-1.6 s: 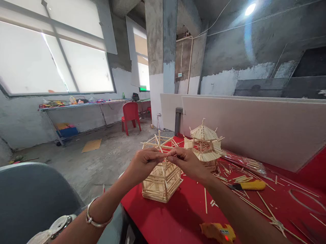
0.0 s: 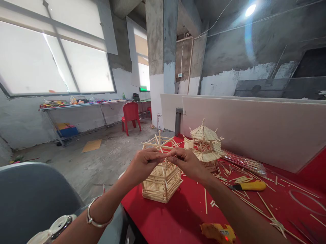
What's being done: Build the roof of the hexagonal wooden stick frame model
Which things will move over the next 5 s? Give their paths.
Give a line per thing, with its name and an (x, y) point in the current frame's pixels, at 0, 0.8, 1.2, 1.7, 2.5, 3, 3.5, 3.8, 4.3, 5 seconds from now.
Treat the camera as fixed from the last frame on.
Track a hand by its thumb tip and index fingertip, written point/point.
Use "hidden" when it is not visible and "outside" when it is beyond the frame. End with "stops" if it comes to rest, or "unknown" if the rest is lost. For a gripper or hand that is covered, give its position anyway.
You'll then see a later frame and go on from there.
two-tier wooden stick pagoda: (203, 146) (203, 146) (203, 146) (203, 146) (203, 146) (203, 146) (203, 148) (204, 145) (204, 141) (204, 139)
left hand: (162, 159)/(171, 156) (163, 159)/(171, 156) (163, 159)/(170, 155) (163, 159)/(171, 155) (164, 157)/(169, 153) (166, 180)/(168, 184) (212, 193)/(213, 194) (214, 185)/(216, 188) (209, 180)/(209, 184) (210, 179)/(208, 186)
right hand: (168, 158)/(166, 161) (167, 158)/(167, 161) (167, 157)/(167, 160) (168, 158)/(167, 161) (168, 158)/(166, 161) (182, 157)/(179, 159) (202, 145)/(203, 148) (204, 140)/(204, 144) (204, 133)/(206, 139) (202, 131)/(205, 137)

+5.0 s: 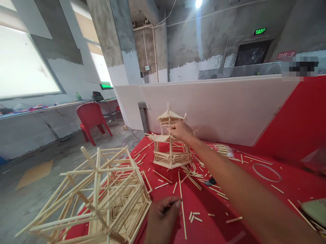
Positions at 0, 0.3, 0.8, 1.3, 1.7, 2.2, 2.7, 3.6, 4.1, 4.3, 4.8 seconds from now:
two-tier wooden stick pagoda: (171, 139) (171, 137) (172, 137) (172, 138) (170, 141) (174, 153) (170, 153) stops
left hand: (182, 201)/(183, 209) (183, 201)/(184, 208) (182, 200)/(182, 207) (179, 198)/(178, 192) (179, 199)/(179, 196) outside outside outside/(82, 218) outside/(79, 223) outside/(81, 223) outside/(81, 223)
right hand: (168, 129)/(173, 136) (169, 128)/(171, 133) (169, 128)/(173, 134) (169, 129)/(173, 135) (167, 131)/(170, 138) (174, 154)/(176, 157) (79, 226)/(78, 216) (78, 227)/(73, 226) (73, 231)/(76, 229) (71, 234)/(74, 231) (80, 225)/(77, 219)

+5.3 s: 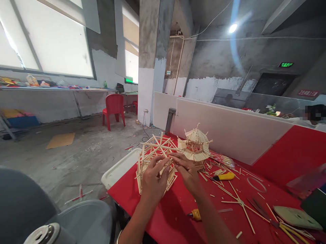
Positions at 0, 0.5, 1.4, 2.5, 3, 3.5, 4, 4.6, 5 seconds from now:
hexagonal wooden stick frame: (156, 161) (156, 161) (156, 161) (156, 161) (156, 161) (158, 167) (168, 176) stops
yellow hot glue gun: (196, 215) (196, 215) (196, 215) (196, 215) (208, 214) (214, 198) (222, 192) (211, 184) (208, 180)
short wooden stick piece: (170, 159) (169, 160) (167, 194) (163, 197) (149, 185) (149, 186) (150, 188) (167, 177) (174, 177)
left hand: (167, 167)/(171, 159) (166, 166)/(170, 159) (164, 186)/(168, 182) (163, 192)/(162, 192) (149, 185)/(146, 181) (136, 177)/(136, 178) (149, 190)/(152, 188) (167, 178)/(166, 175) (172, 176)/(173, 175)
right hand: (175, 163)/(168, 156) (176, 165)/(167, 157) (173, 199)/(166, 192) (170, 200)/(165, 194) (215, 226)/(213, 219) (217, 216)/(214, 210) (208, 211)/(223, 217) (212, 198)/(222, 191) (212, 193)/(217, 189)

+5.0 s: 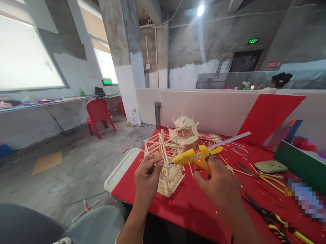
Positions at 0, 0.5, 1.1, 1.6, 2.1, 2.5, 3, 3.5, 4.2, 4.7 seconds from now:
yellow hot glue gun: (195, 157) (194, 157) (194, 156) (205, 166) (216, 187) stops
left hand: (163, 162)/(165, 161) (164, 161)/(166, 160) (164, 161)/(166, 162) (164, 161)/(167, 162) (167, 161)/(170, 161) (167, 160)/(172, 159) (168, 160)/(172, 159) (166, 162)/(173, 159) (163, 164)/(173, 158) (163, 164)/(170, 158)
right hand: (199, 166)/(203, 162) (200, 166)/(203, 162) (201, 166)/(203, 161) (203, 177)/(210, 171) (211, 175)/(207, 176) (173, 158)/(167, 158) (171, 161)/(167, 161) stops

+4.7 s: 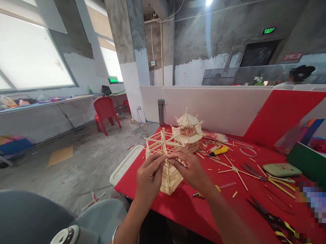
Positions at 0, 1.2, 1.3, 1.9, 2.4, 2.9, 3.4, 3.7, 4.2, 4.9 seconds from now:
left hand: (162, 163)/(170, 157) (160, 167)/(169, 158) (160, 167)/(170, 158) (160, 167)/(169, 158) (160, 167)/(169, 159) (161, 168)/(170, 161) stops

